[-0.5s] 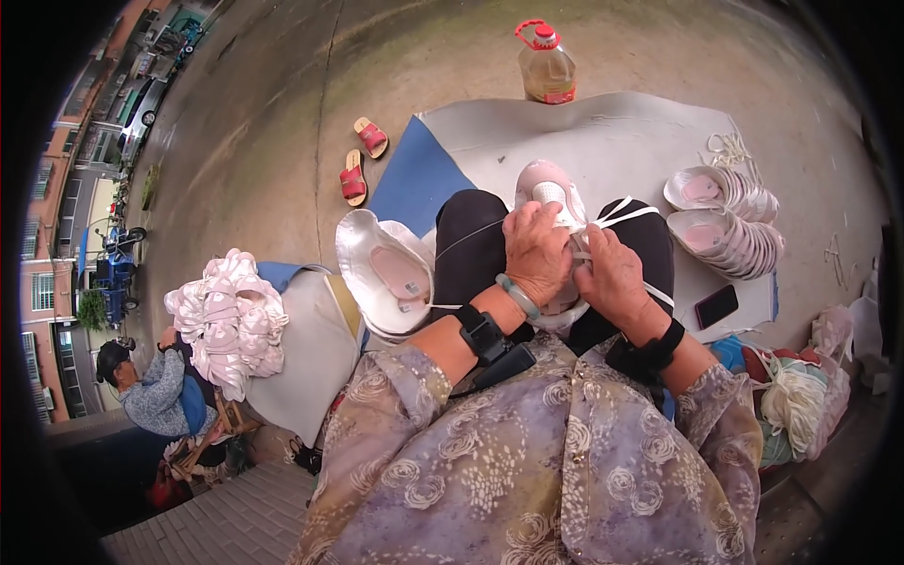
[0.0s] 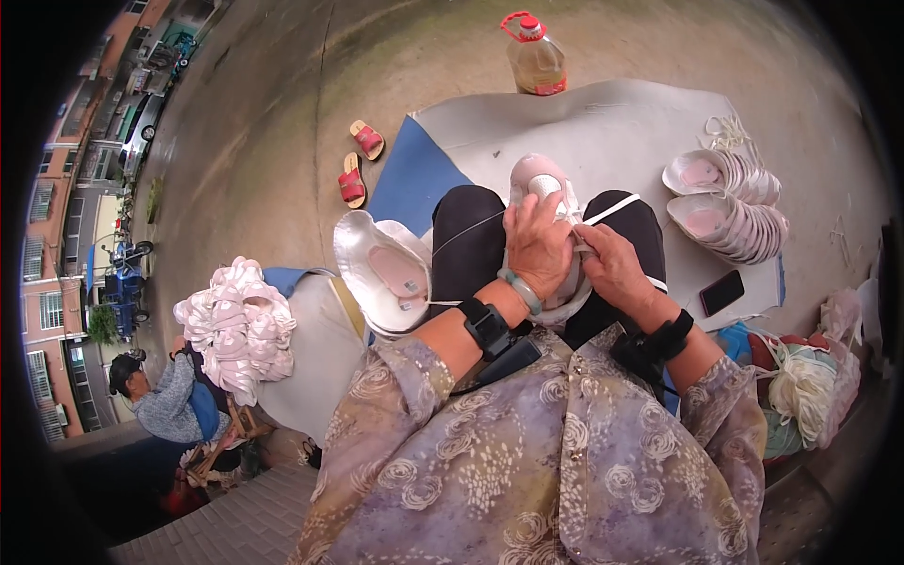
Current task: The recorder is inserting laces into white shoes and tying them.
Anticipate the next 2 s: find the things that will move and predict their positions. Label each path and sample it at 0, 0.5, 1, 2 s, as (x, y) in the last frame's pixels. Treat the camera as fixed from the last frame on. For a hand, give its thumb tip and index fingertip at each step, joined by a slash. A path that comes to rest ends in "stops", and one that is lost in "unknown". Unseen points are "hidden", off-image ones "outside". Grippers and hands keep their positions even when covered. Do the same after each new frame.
white shoelace: (590, 220) (521, 246) stops
left hand: (569, 239)/(567, 228) (415, 283)/(414, 276) (421, 286)/(416, 273) (437, 270)/(429, 276)
right hand: (589, 257)/(577, 227) (585, 266)/(594, 238) (581, 263)/(591, 228) (598, 242)/(604, 244)

